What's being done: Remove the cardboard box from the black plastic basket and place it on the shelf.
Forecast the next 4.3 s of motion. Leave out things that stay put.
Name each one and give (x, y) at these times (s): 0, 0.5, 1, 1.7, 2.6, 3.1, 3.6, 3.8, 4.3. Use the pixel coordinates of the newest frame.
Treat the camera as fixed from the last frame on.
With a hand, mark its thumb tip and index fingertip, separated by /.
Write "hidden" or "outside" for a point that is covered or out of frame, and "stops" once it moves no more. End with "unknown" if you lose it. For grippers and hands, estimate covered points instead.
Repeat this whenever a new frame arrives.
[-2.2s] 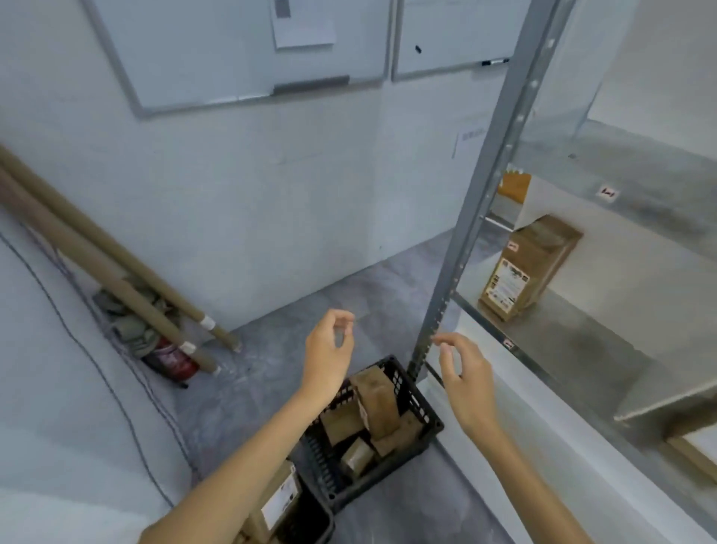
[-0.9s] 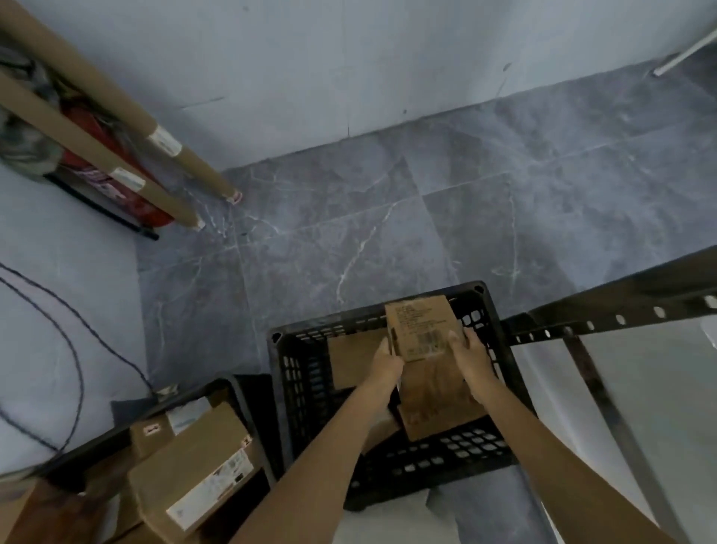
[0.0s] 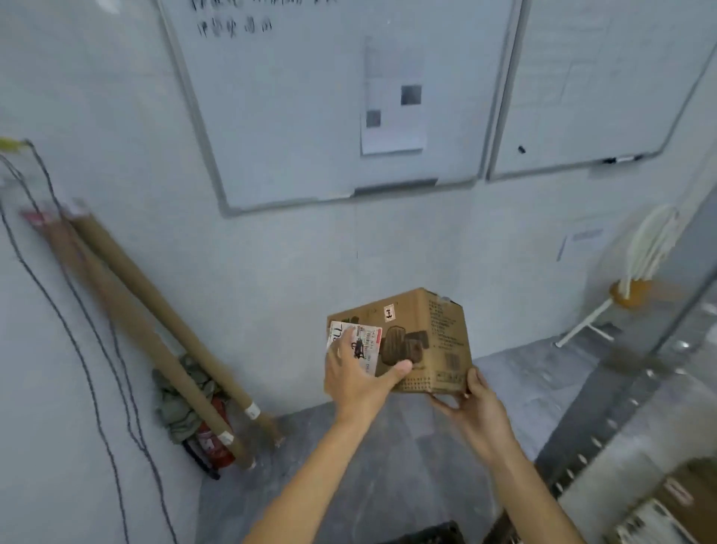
printed cardboard box marked 7786: (403, 342) (410, 266) (393, 268) (410, 305) (480, 362) (575, 530) hidden hidden hidden
left hand: (408, 359)/(351, 327) (367, 286)/(322, 247) (319, 277)/(291, 263) (331, 337)/(326, 288) (403, 401)/(383, 334) (447, 488)/(445, 405) unknown
right hand: (467, 370)/(450, 357) (487, 327)/(472, 296) (475, 318)/(464, 300) (519, 305)/(498, 301) (512, 364)/(550, 284) (659, 522)/outside unknown

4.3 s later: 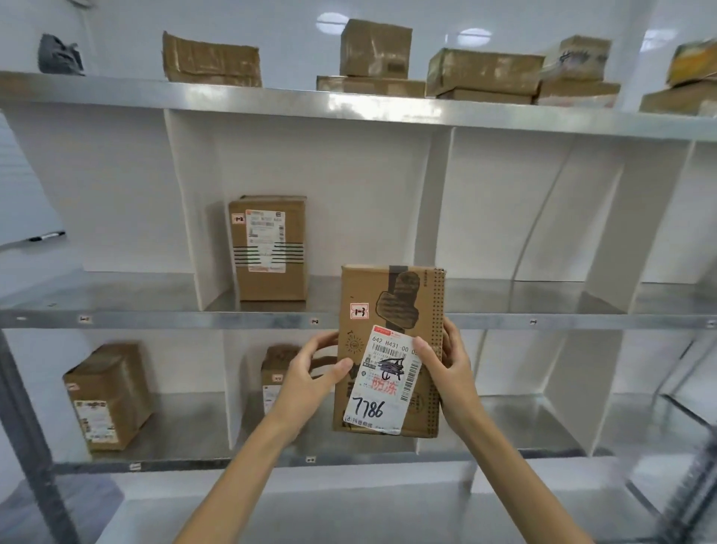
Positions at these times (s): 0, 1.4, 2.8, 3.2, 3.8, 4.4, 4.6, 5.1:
printed cardboard box marked 7786: (390, 350) (510, 258) (481, 257) (481, 257) hidden hidden hidden hidden
left hand: (352, 357)/(343, 333) (489, 273)/(476, 256) (477, 305)/(480, 299) (367, 377)/(375, 372) outside outside outside outside
right hand: (410, 342)/(427, 313) (530, 265)/(526, 255) (531, 278)/(522, 267) (412, 344)/(395, 348) outside outside outside outside

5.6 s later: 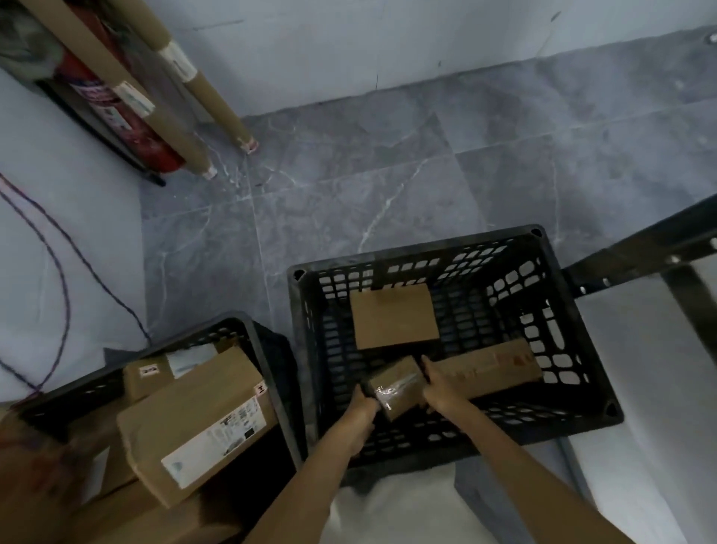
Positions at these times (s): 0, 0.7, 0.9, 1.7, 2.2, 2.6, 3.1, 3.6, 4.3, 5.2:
small taped cardboard box: (397, 387) (541, 135) hidden hidden hidden hidden hidden hidden hidden hidden
left hand: (380, 406)/(376, 384) (447, 259)/(455, 185) unknown
right hand: (415, 381)/(421, 354) (683, 81)/(678, 132) unknown

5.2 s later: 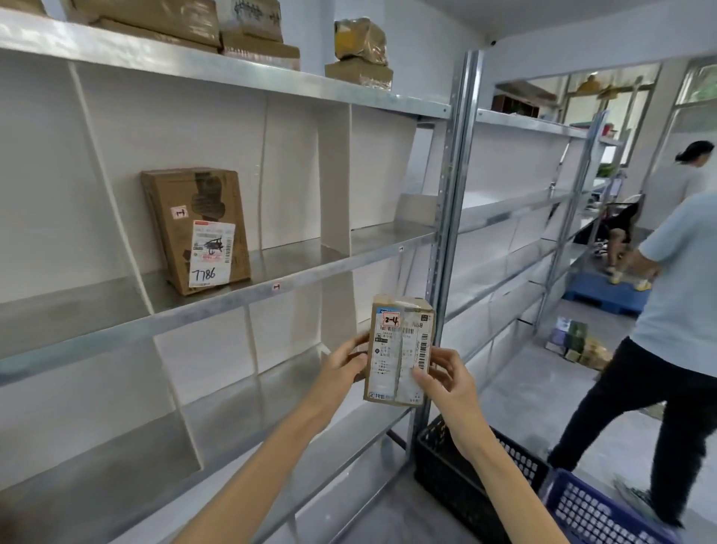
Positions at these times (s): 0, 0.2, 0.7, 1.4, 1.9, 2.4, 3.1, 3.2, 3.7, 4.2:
small taped cardboard box: (400, 351) (415, 343) (437, 315) (414, 286) (391, 293) (373, 311) (361, 311) (361, 311) (366, 308) (370, 311)
left hand: (366, 353)/(378, 332) (383, 348)/(392, 328) (413, 329)/(418, 311) (390, 278)/(394, 284) (379, 293)/(373, 298) (361, 320)/(355, 322) (347, 319)/(345, 320) (346, 321)/(345, 324) (362, 326)/(367, 335) (353, 368)/(368, 368)
right hand: (411, 369)/(420, 351) (426, 360)/(433, 343) (448, 332)/(451, 323) (426, 285)/(421, 290) (392, 288)/(394, 297) (372, 316)/(375, 322) (359, 313)/(362, 318) (360, 312)/(362, 318) (376, 317)/(374, 323) (373, 352)/(367, 365)

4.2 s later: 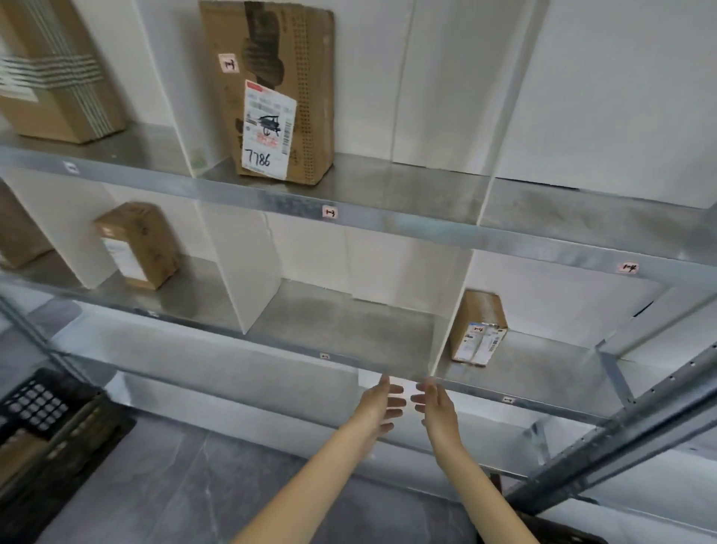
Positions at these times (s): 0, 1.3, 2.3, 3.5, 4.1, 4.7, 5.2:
cardboard box with red writing: hidden (62, 428) (62, 428) (72, 432) outside outside outside
left hand: (384, 374)/(406, 391) outside outside (46, 449)/(48, 452) outside outside outside
right hand: (430, 380)/(414, 386) (6, 373)/outside outside (80, 412)/(86, 406) (9, 375)/(9, 380) outside outside

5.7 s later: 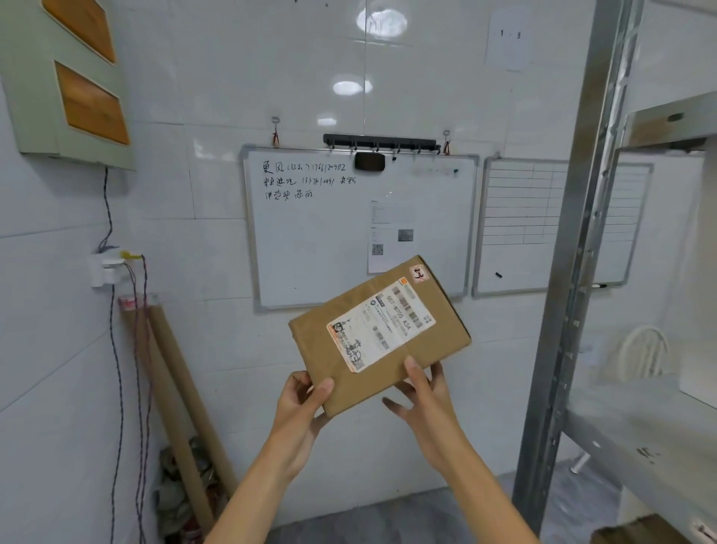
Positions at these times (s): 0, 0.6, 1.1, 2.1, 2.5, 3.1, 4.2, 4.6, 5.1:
cardboard box with red writing: (380, 334) (415, 376) (484, 426) outside hidden hidden hidden hidden hidden
left hand: (331, 382)/(322, 375) (371, 366)/(368, 349) (431, 398)/(428, 406) outside unknown
right hand: (404, 361)/(416, 340) (450, 372)/(475, 352) (533, 418)/(545, 404) outside unknown

